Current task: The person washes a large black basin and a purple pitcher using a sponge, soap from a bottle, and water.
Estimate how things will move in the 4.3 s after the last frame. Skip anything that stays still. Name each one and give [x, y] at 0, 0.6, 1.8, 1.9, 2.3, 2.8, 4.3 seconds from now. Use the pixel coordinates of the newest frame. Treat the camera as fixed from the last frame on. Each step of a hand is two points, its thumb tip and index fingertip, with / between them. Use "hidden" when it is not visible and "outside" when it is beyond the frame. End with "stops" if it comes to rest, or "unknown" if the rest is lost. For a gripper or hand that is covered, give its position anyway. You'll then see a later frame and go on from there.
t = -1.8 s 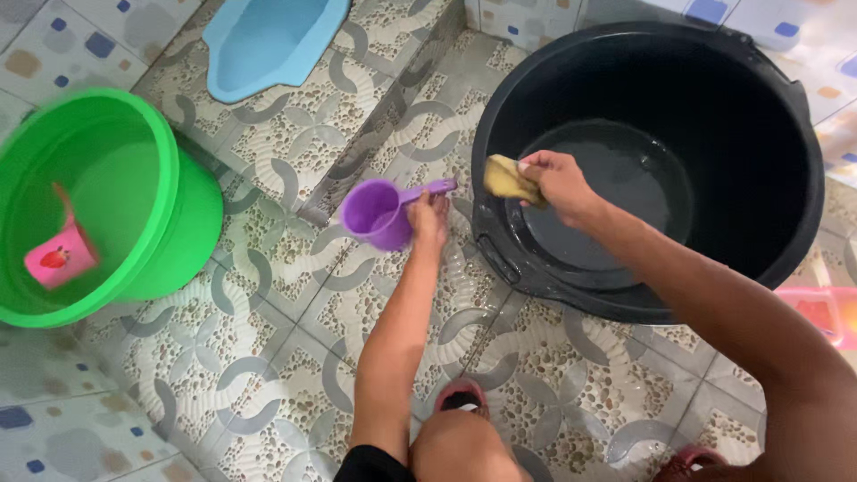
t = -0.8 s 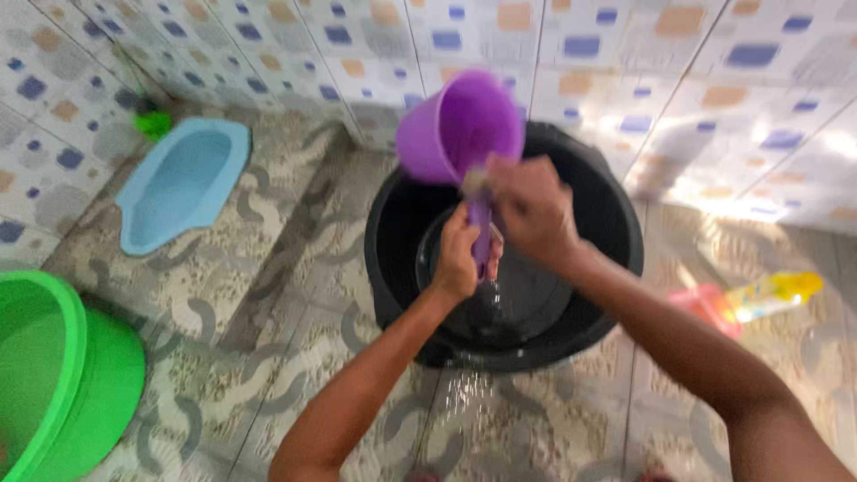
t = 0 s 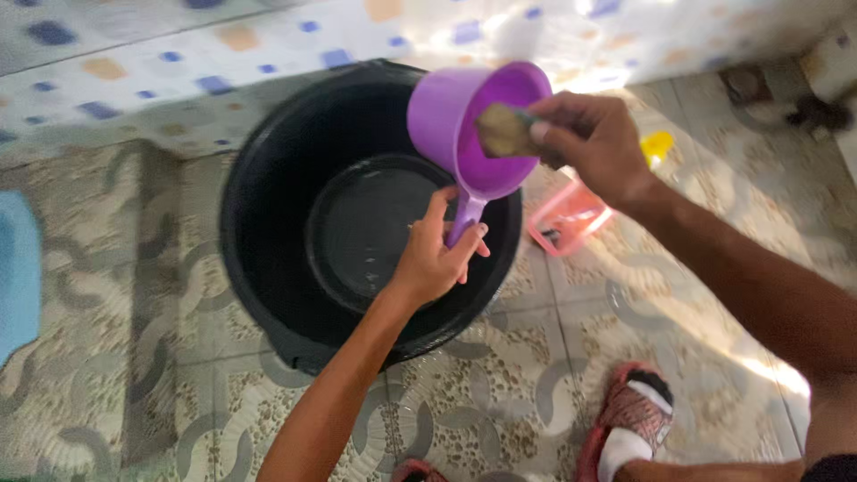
purple plastic pitcher: [478, 129] [598, 139] [759, 152] [767, 157] [757, 131] [696, 74] [602, 85]
yellow and green sponge: [513, 133] hidden [792, 174] [756, 178] [739, 171] hidden [646, 108]
left hand: [482, 229]/[470, 194] [576, 229]/[569, 194] [714, 226]/[710, 200] [729, 239]/[722, 210] [716, 223]/[706, 193] [677, 182]/[681, 169] [550, 39]/[582, 39]
right hand: [541, 134]/[529, 120] [587, 204]/[572, 199] [796, 182]/[788, 168] [744, 176]/[723, 164] [716, 188]/[711, 183] [674, 140]/[671, 126] [648, 123]/[628, 109]

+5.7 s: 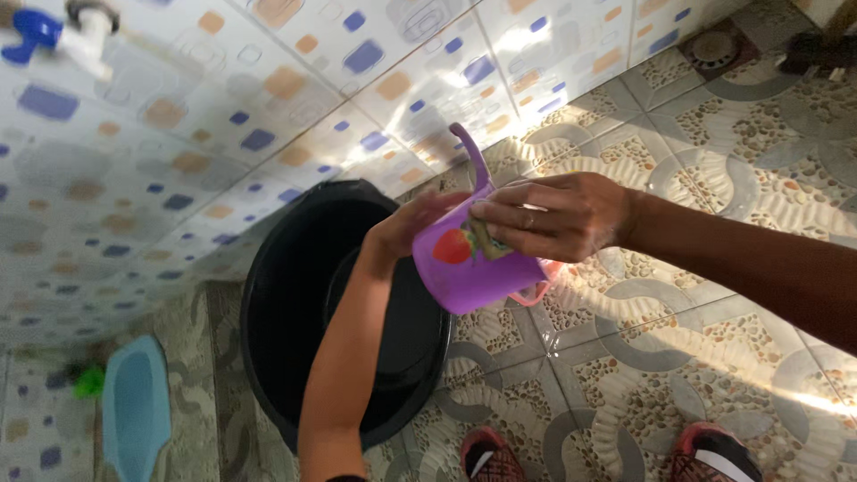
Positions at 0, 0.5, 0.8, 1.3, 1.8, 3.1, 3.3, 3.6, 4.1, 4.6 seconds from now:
purple plastic pitcher: [475, 257] [477, 217] [478, 198] [476, 140] [481, 143] [477, 117] [488, 126] [488, 118] [436, 95] [429, 97]
yellow and green sponge: [487, 237] [513, 159] [477, 221] [503, 177] [467, 158] [494, 155] [482, 184] [479, 182] [473, 178] [475, 156]
left hand: [437, 185]/[481, 192] [434, 148]/[459, 166] [448, 148]/[455, 164] [438, 133]/[431, 121] [451, 162]/[449, 129] [452, 160]/[457, 144] [455, 148]/[474, 168] [461, 132]/[479, 139] [413, 135]/[429, 119] [406, 138]/[422, 129]
right hand: [505, 266]/[494, 220] [541, 163]/[514, 152] [507, 225]/[474, 218] [525, 193]/[498, 175] [474, 198]/[463, 186] [500, 141]/[488, 127] [481, 178]/[486, 176] [481, 178]/[487, 174] [462, 184]/[454, 169] [473, 149]/[480, 148]

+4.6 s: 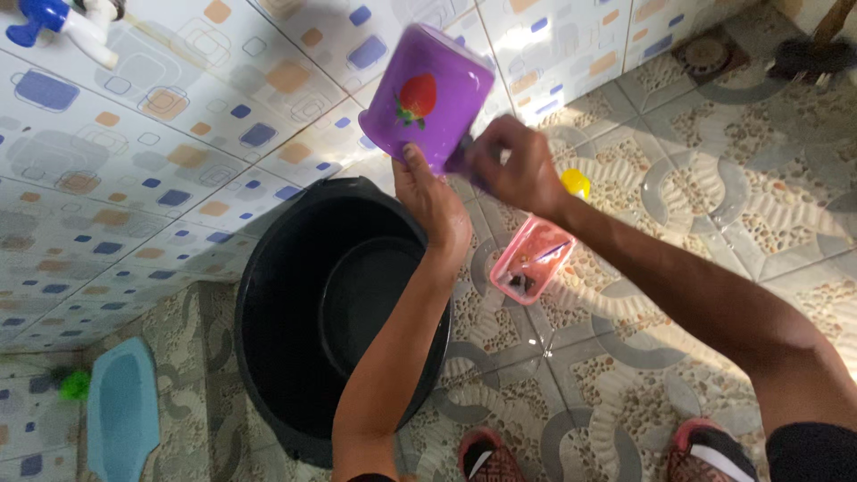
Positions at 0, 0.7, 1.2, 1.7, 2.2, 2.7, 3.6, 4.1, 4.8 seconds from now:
purple plastic pitcher: [428, 102] [437, 103] [434, 96] [448, 104] [440, 105] [460, 125] [434, 115] [449, 130] [456, 155]
yellow and green sponge: [474, 161] [476, 162] [485, 185] [475, 171] [503, 140] [452, 170] [474, 223] [492, 154] [503, 169]
left hand: [406, 142]/[422, 133] [408, 146]/[429, 135] [378, 138]/[397, 118] [390, 140]/[414, 131] [387, 130]/[419, 134] [406, 146]/[433, 143] [374, 151]/[394, 133] [395, 154]/[415, 142] [397, 163]/[420, 154]
right hand: [472, 154]/[480, 152] [469, 161]/[479, 151] [472, 172]/[471, 167] [465, 176]/[476, 161] [484, 133]/[501, 131] [460, 171]/[460, 169] [462, 211]/[456, 201] [487, 155]/[488, 132] [502, 143]/[506, 147]

